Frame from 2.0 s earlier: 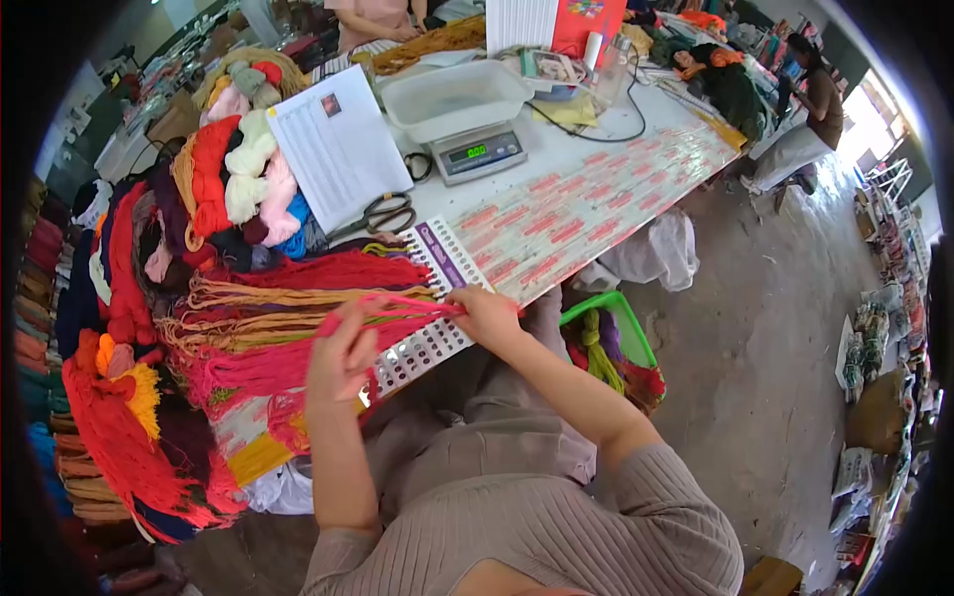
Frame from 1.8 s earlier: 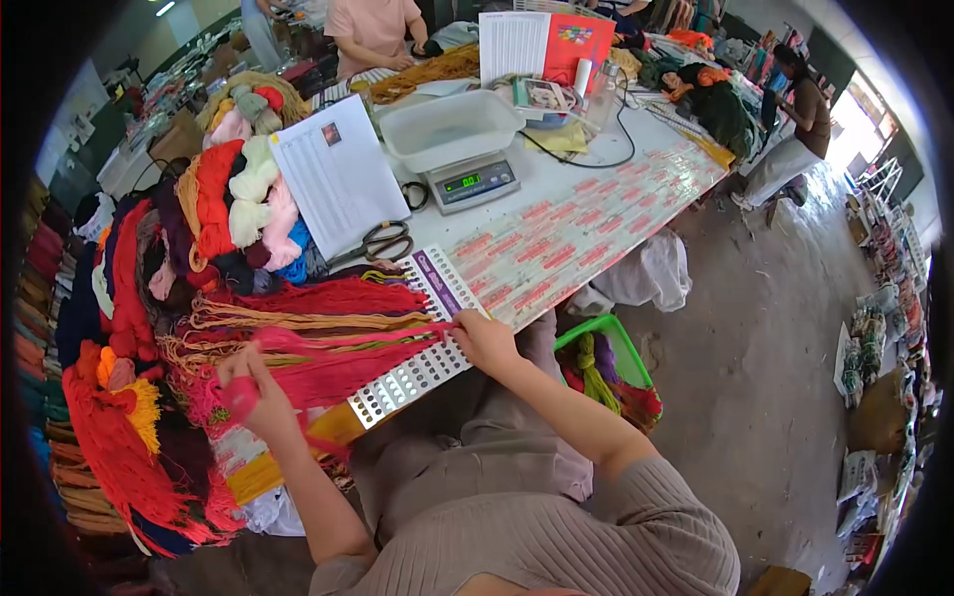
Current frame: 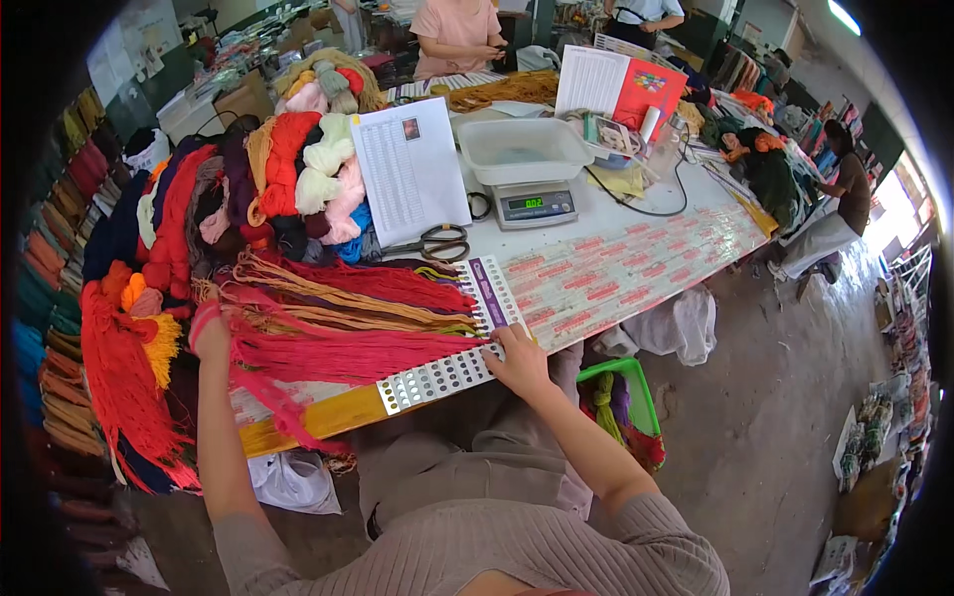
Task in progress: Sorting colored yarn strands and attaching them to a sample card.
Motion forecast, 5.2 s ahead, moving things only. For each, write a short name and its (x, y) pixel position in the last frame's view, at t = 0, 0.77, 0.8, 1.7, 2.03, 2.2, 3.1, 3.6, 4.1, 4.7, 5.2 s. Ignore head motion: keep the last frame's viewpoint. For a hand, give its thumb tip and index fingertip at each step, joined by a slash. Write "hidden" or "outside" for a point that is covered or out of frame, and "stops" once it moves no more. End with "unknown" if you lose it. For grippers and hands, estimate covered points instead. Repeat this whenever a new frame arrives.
pink yarn skein: (246, 375) (425, 411) (426, 414) (427, 423) (422, 453) (403, 416) (491, 410) (746, 349) (709, 384) (644, 371) (612, 399)
left hand: (223, 307)/(215, 296) (376, 394)/(413, 415) (377, 393)/(417, 408) (409, 426)/(434, 394) (421, 469)/(438, 471) (380, 412)/(392, 405) (448, 390)/(469, 365) (360, 331)/(373, 315) (482, 436)/(493, 435) (628, 414)/(632, 390) (619, 370)/(613, 369)
right hand: (488, 352)/(498, 336) (467, 417)/(458, 430) (462, 424)/(457, 435) (457, 432)/(453, 418) (456, 438)/(452, 426) (479, 421)/(478, 412) (508, 433)/(505, 445) (783, 335)/(773, 318) (740, 355)/(730, 349) (640, 386)/(641, 374) (639, 391)/(628, 397)

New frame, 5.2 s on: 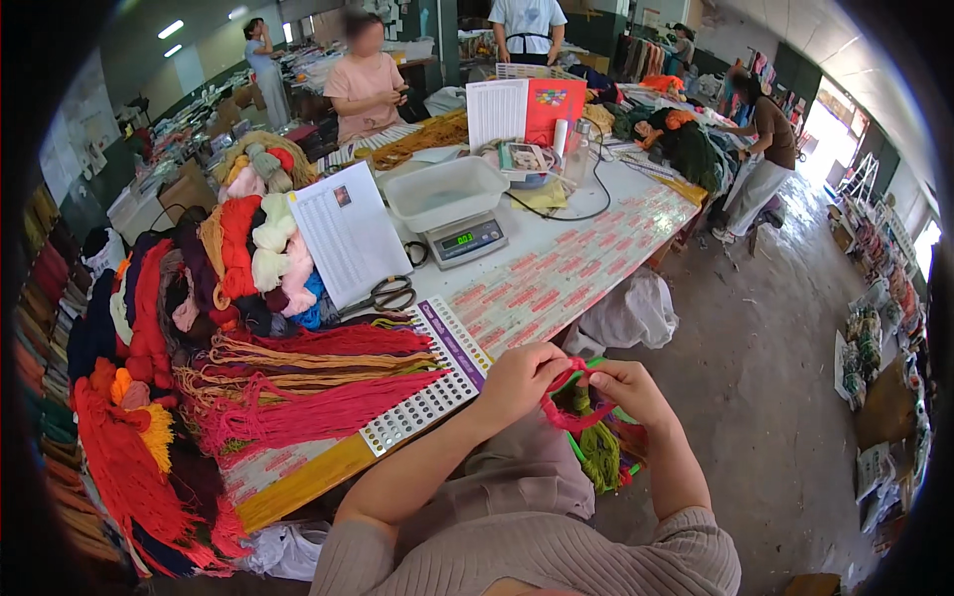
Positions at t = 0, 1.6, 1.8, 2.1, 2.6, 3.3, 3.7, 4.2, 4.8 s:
pink yarn skein: (569, 390) (416, 239) (457, 228) (428, 168) (381, 417) (344, 480) (400, 530) (365, 481) (320, 491)
left hand: (567, 362)/(562, 364) (414, 271)/(446, 260) (418, 338)/(457, 348) (252, 342)/(264, 353) (326, 368)/(326, 383) (218, 514)/(222, 521) (318, 513)/(322, 497) (356, 497)/(365, 461) (325, 512)/(336, 509)

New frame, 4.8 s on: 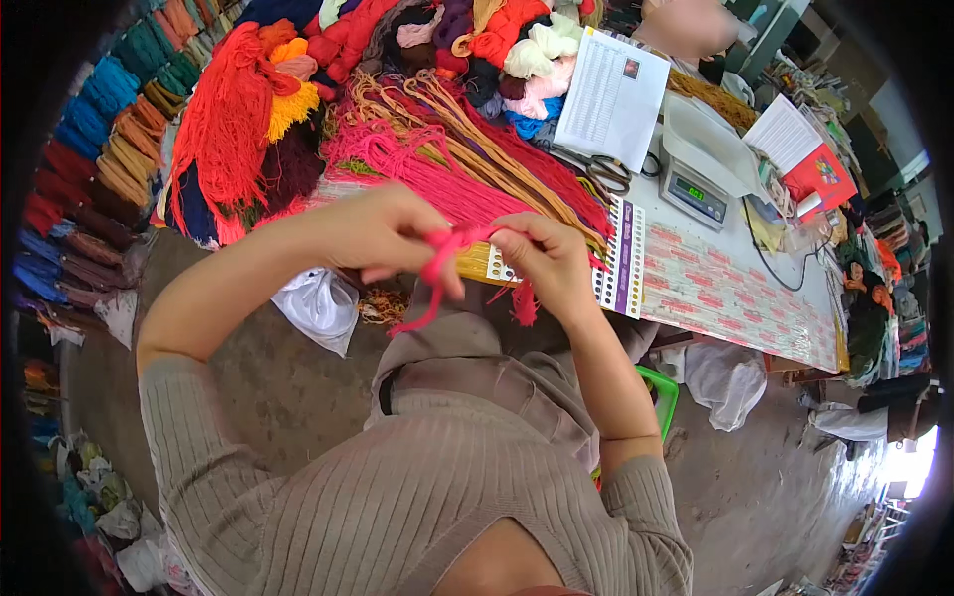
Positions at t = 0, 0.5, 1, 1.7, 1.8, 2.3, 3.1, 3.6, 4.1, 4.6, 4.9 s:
pink yarn skein: (447, 253) (426, 49) (380, 68) (592, 271) hidden (827, 458) (859, 386) (797, 380) (842, 400) (772, 480) (703, 454)
left hand: (440, 275)/(446, 283) outside outside (555, 198)/(586, 174) (579, 187)/(645, 135) (571, 172)/(590, 175) (408, 149)/(418, 146) (408, 202)/(408, 201) (391, 187)/(397, 187) (391, 188)/(394, 187) (405, 193)/(408, 192)
right hand: (493, 239)/(491, 231) (515, 140)/(503, 147) (486, 223)/(482, 225) (612, 286)/(585, 305) (774, 339)/(749, 319) (901, 417)/(901, 389) (857, 378)/(864, 362) (821, 361)/(820, 351) (838, 396)/(840, 392) (784, 469)/(782, 469) (693, 424)/(703, 420)

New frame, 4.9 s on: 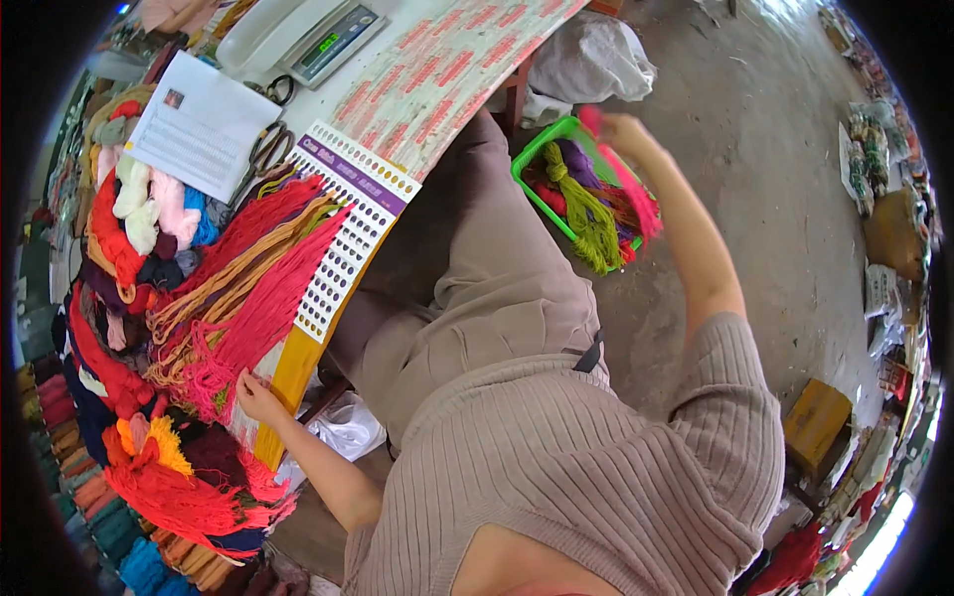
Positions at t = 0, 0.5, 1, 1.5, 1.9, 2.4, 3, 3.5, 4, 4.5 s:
pink yarn skein: (623, 176) (537, 252) stops
red yarn skein: hidden (143, 500) (145, 505) (149, 516) (183, 555) (207, 459) (260, 388) (289, 369) (313, 373) (321, 377)
red yarn skein: hidden (148, 497) (143, 490) (146, 495) (184, 541) (217, 445) (277, 368) (314, 348) (339, 367) (368, 387)
left hand: (244, 374)/(245, 368) (244, 379)/(244, 372) (124, 491)/(118, 495) (152, 537)/(148, 531) (179, 573)/(163, 551) (204, 475)/(194, 427) (277, 361)/(233, 336) (311, 363)/(274, 321) (351, 368)/(341, 346) (394, 400)/(413, 408)
right hand: (597, 136)/(598, 120) (541, 141)/(541, 139) (515, 153)/(513, 149) (523, 165)/(521, 156) (456, 215)/(444, 206) (283, 414)/(232, 412) (288, 300)/(282, 304) (326, 290)/(313, 292) (338, 324)/(320, 318) (334, 339)/(332, 356)

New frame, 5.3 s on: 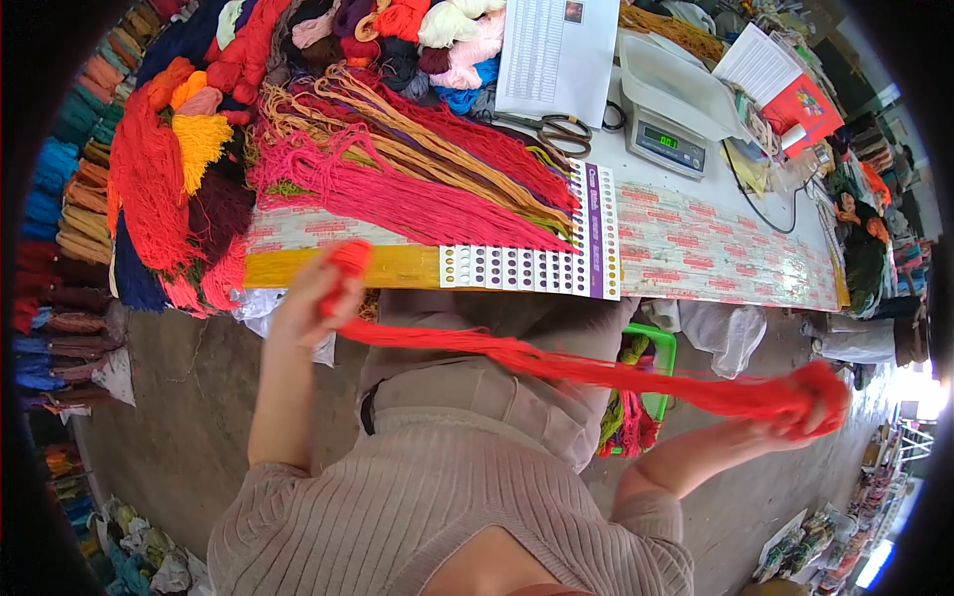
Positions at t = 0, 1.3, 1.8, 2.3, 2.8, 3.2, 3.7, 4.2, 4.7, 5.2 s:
red yarn skein: (380, 328) (400, 245) (408, 261) (422, 271) (390, 299) (403, 318) (365, 250) (214, 235) (167, 242) (282, 270)
red yarn skein: (745, 398) (698, 235) stops
left hand: (329, 268)/(358, 248) (374, 223)/(385, 184) (409, 262)/(382, 198) (390, 257)/(370, 202) (330, 261)/(333, 227) (346, 263)/(353, 243) (254, 212)/(287, 241) (61, 212)/(71, 156) (69, 170)/(90, 113) (259, 225)/(266, 219)
right hand: (808, 391)/(825, 385) (413, 283)/(406, 273) (433, 273)/(422, 271) (471, 251)/(459, 254) (449, 310)/(446, 337) (458, 333)/(441, 352) (498, 316)/(480, 311) (471, 337)/(459, 335) (479, 334)/(473, 324) (470, 339)/(464, 327)

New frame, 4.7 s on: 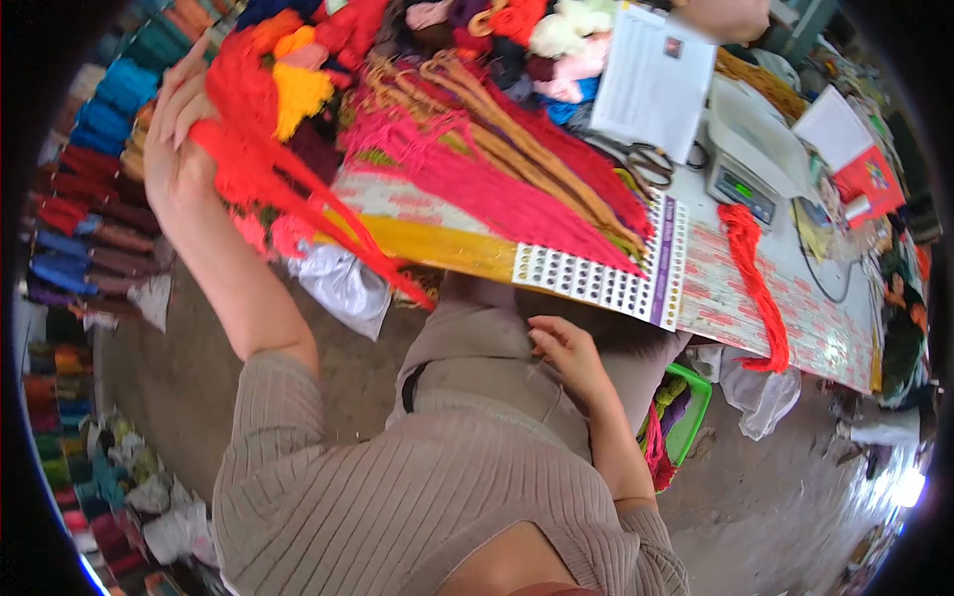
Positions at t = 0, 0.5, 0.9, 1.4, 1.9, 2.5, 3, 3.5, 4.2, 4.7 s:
red yarn skein: (261, 171) (363, 230) (481, 294) (494, 305) (492, 291) (474, 297) (327, 306) (417, 274) (481, 282) (457, 271)
thin red yarn strands: hidden hidden hidden hidden (532, 303) (531, 310) (715, 410) (640, 316) (530, 258) (519, 244)
left hand: (174, 76)/(207, 31) (350, 183)/(358, 179) (506, 291)/(528, 295) (512, 290)/(539, 293) (497, 262)/(528, 265) (463, 267)/(462, 321) (217, 283)/(230, 265) (460, 230)/(486, 234) (513, 248)/(523, 260) (503, 234)/(505, 241)
right hand: (538, 336)/(533, 326) (528, 338)/(525, 326) (512, 320)/(510, 310) (518, 312)/(514, 314) (553, 302)/(544, 310) (554, 319)/(557, 318) (842, 455)/(837, 451) (596, 281)/(601, 268) (541, 253)/(540, 257) (534, 251)/(540, 256)

